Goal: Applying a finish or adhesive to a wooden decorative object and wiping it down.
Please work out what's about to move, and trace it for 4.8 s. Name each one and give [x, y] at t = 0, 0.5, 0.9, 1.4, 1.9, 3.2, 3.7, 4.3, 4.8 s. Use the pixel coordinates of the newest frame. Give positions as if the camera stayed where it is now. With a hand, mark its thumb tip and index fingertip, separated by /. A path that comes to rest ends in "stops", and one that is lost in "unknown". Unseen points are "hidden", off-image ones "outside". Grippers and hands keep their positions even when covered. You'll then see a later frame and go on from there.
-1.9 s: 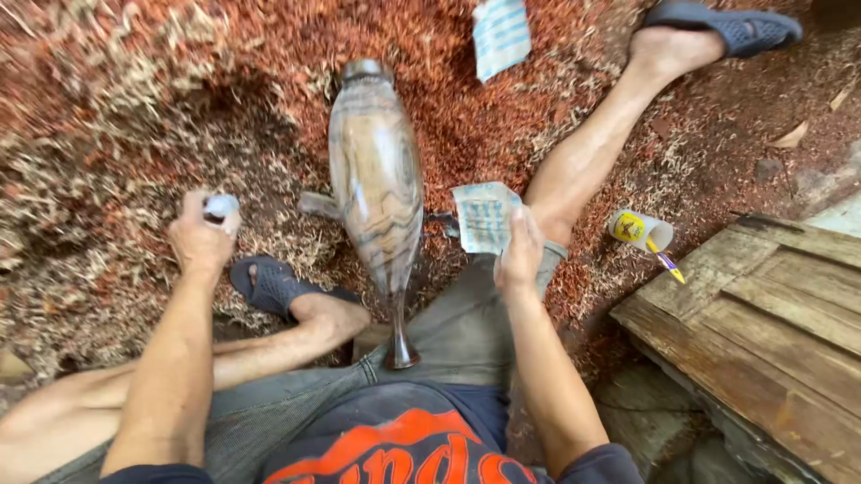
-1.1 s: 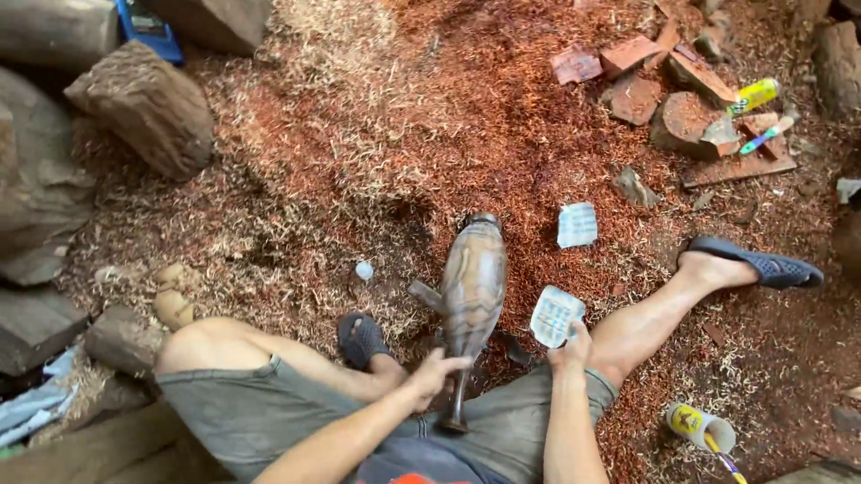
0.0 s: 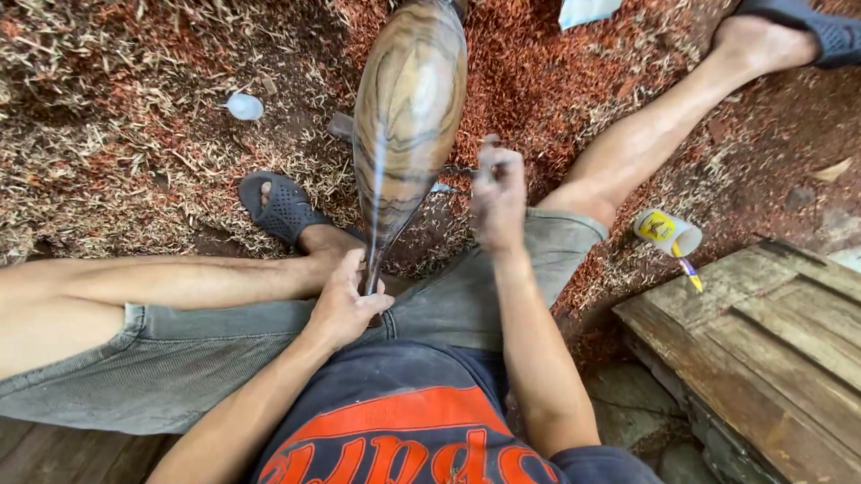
polished wooden vase: [406, 121] [410, 103] [401, 108] [397, 117] [400, 112] [398, 92] [399, 99] [379, 131] [390, 124]
sandpaper sheet with blue print: [487, 164] [413, 172] [419, 137] [404, 189] [400, 203] [380, 183] [381, 202] [394, 47] [412, 4]
left hand: [388, 299]/[378, 257] [390, 294]/[378, 253] [386, 287]/[374, 261] [359, 302]/[363, 267] [364, 293]/[359, 266] [376, 277]/[356, 229] [379, 286]/[353, 241] [386, 278]/[368, 236] [387, 277]/[365, 235]
right hand: [477, 169]/[487, 161] [370, 202]/[413, 144] [403, 159]/[394, 127] [404, 171]/[390, 137] [397, 233]/[377, 217] [373, 221]/[358, 190] [376, 225]/[362, 192] [377, 90]/[370, 68] [393, 48]/[393, 34]

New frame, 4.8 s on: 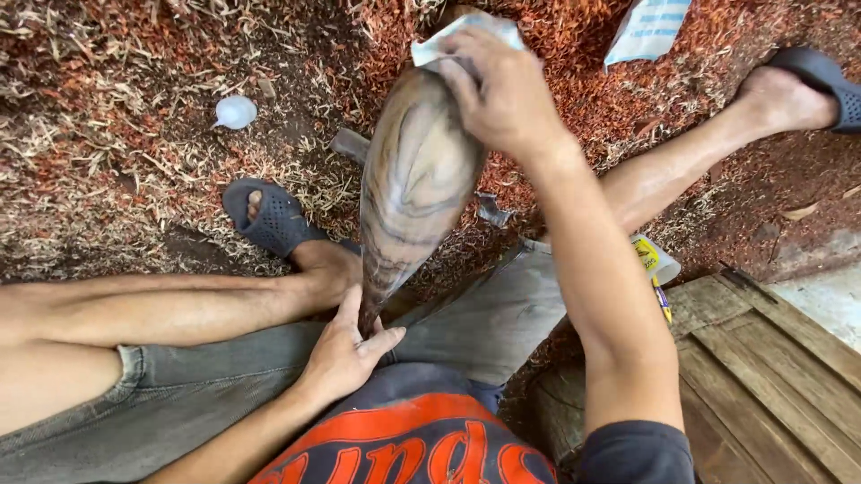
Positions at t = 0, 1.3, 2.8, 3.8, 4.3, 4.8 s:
polished wooden vase: [420, 168] [398, 155] [400, 163] [398, 156] [406, 139] [412, 139]
sandpaper sheet with blue print: [465, 40] [462, 123] [465, 74] [450, 115] [437, 190] [400, 238]
left hand: [400, 329]/[376, 275] [388, 320]/[376, 297] [401, 300]/[390, 266] [392, 298]/[386, 281] [396, 298]/[388, 275] [391, 295]/[371, 257]
right hand: [437, 88]/[437, 67] [457, 162]/[446, 129] [447, 130]/[439, 95] [446, 174]/[429, 138] [433, 235]/[420, 203] [375, 285]/[370, 250]

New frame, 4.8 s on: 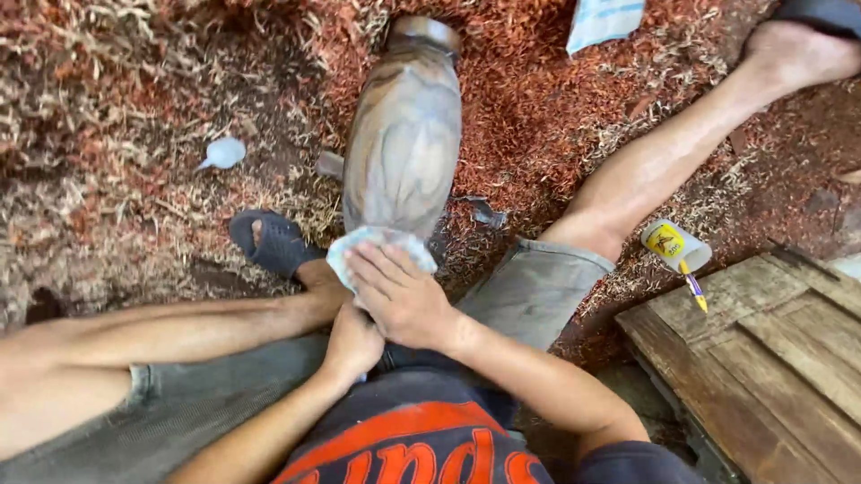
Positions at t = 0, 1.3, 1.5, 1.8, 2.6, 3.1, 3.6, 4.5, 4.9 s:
polished wooden vase: [401, 164] [403, 185] stops
small translucent glue bottle: [223, 153] [223, 153] [233, 171] [262, 167] [564, 188] [586, 191] [611, 198] [409, 271] [379, 276]
sandpaper sheet with blue print: [379, 255] [371, 262] [423, 143] [544, 186] [469, 186] [477, 170] [484, 163] [439, 162] [416, 169]
left hand: [391, 311]/[371, 277] [254, 185]/[201, 153] [243, 172]/[199, 152] [232, 169]/[198, 139] [357, 226]/[358, 184] [375, 196]/[375, 162] [382, 194]/[389, 155] [262, 267]/[239, 211] [268, 253]/[250, 203]
right hand: [362, 301]/[352, 270] [356, 304]/[347, 272] [422, 193]/[411, 167] [578, 167]/[561, 156] [485, 165]/[468, 177] [496, 165]/[476, 175] [508, 153]/[491, 179] [420, 200]/[419, 170] [401, 217]/[389, 202]

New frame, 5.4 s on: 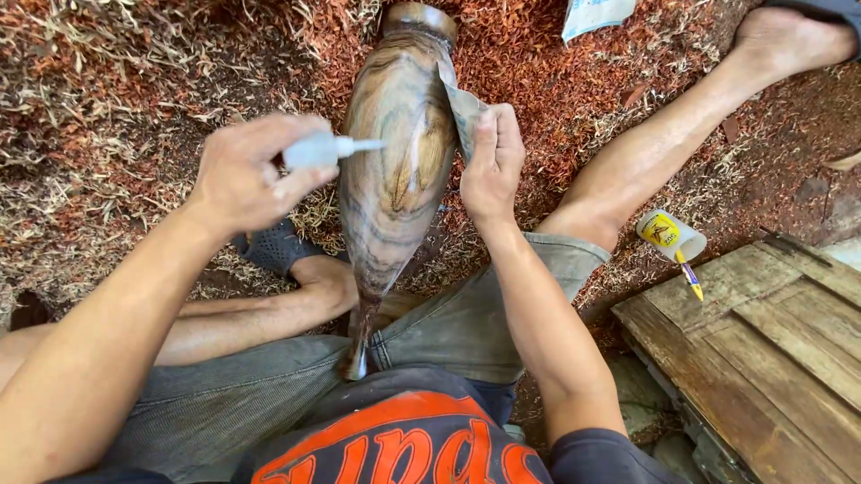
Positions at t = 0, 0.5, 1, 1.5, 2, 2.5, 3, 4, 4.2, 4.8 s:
small translucent glue bottle: [312, 152] [279, 130] [77, 232] [107, 222] [263, 127] [291, 133] [305, 147] [230, 229] [347, 209] [566, 191]
sandpaper sheet with blue print: [463, 110] [456, 86] [385, 203] [391, 123] [455, 83] [451, 80] [442, 73] [402, 204] [443, 150] [468, 134]
left hand: [330, 174]/[325, 128] [320, 146]/[307, 103] [164, 260]/[136, 201] [218, 234]/[206, 176] [318, 147]/[310, 101] [337, 152]/[332, 109] [351, 158]/[350, 118] [213, 267]/[199, 196] [265, 240]/[271, 185] [385, 178]/[394, 146]
right hand: [486, 115]/[476, 133] [462, 103]/[453, 71] [378, 232]/[356, 197] [382, 158]/[368, 141] [486, 76]/[446, 70] [482, 78]/[462, 113] [470, 74]/[436, 74] [391, 227]/[379, 195] [464, 187]/[448, 161] [500, 137]/[465, 115]

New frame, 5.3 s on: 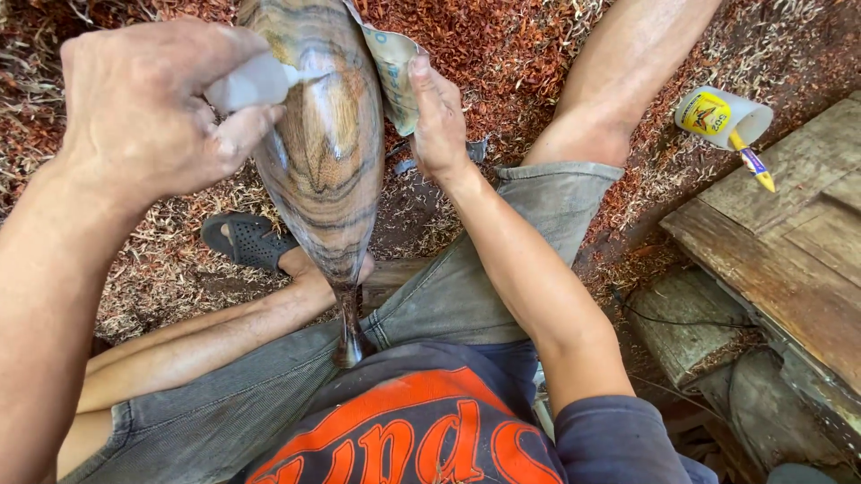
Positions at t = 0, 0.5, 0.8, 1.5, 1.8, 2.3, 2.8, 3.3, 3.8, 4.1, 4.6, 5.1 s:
polished wooden vase: [318, 124] [318, 124] [318, 124] [318, 124] [318, 124] [318, 124] [318, 124] [348, 116] [317, 148] [315, 140] stops
small translucent glue bottle: [250, 83] [160, 197] [52, 248] [114, 158] [175, 157] [180, 167] [180, 167] [180, 167] [180, 167] [180, 167] [180, 154] [184, 219]
sandpaper sheet with blue print: [391, 70] [341, 83] [351, 63] [349, 191] [312, 61] outside [449, 36] [489, 64] [500, 72] [501, 68] [487, 78] [463, 74]
left hand: [259, 107]/[255, 60] [202, 221]/[188, 158] [89, 278]/[64, 230] [162, 167]/[109, 152] [203, 166]/[171, 144] [214, 165]/[194, 145] [200, 206]/[173, 161] [399, 248]/[370, 243] [375, 267]/[350, 245] [303, 260]/[287, 248] [231, 162]/[199, 128] [232, 223]/[221, 191]
right hand: [425, 61]/[385, 52] [378, 136]/[343, 105] [383, 101]/[355, 70] [356, 215]/[328, 192] [326, 108]/[301, 87] outside [501, 9]/outside [536, 48]/[508, 24] [549, 59]/[528, 39] [552, 57]/[530, 33] [540, 70]/[512, 57] [505, 69]/[483, 83]

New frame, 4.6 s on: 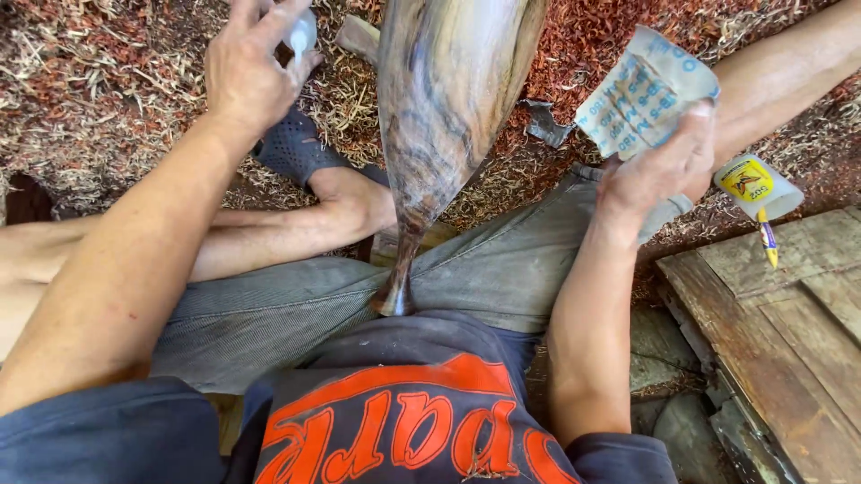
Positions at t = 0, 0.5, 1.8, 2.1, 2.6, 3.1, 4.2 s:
small translucent glue bottle: [300, 31] [345, 130] [427, 133] [414, 124] [154, 156] [121, 129] [308, 54]
sandpaper sheet with blue print: [643, 97] [626, 83] [603, 80] [594, 75] [464, 131] [499, 20] outside
left hand: [320, 58]/[306, 2] [339, 141]/[346, 100] [413, 158]/[405, 97] [411, 143]/[394, 91] [200, 176]/[184, 102] [206, 142]/[180, 67] [317, 68]/[304, 19]
right hand: [708, 116]/[679, 88] [677, 99]/[639, 100] [655, 90]/[623, 65] [634, 87]/[603, 75] [451, 181]/[444, 143] [479, 94]/[471, 47] outside

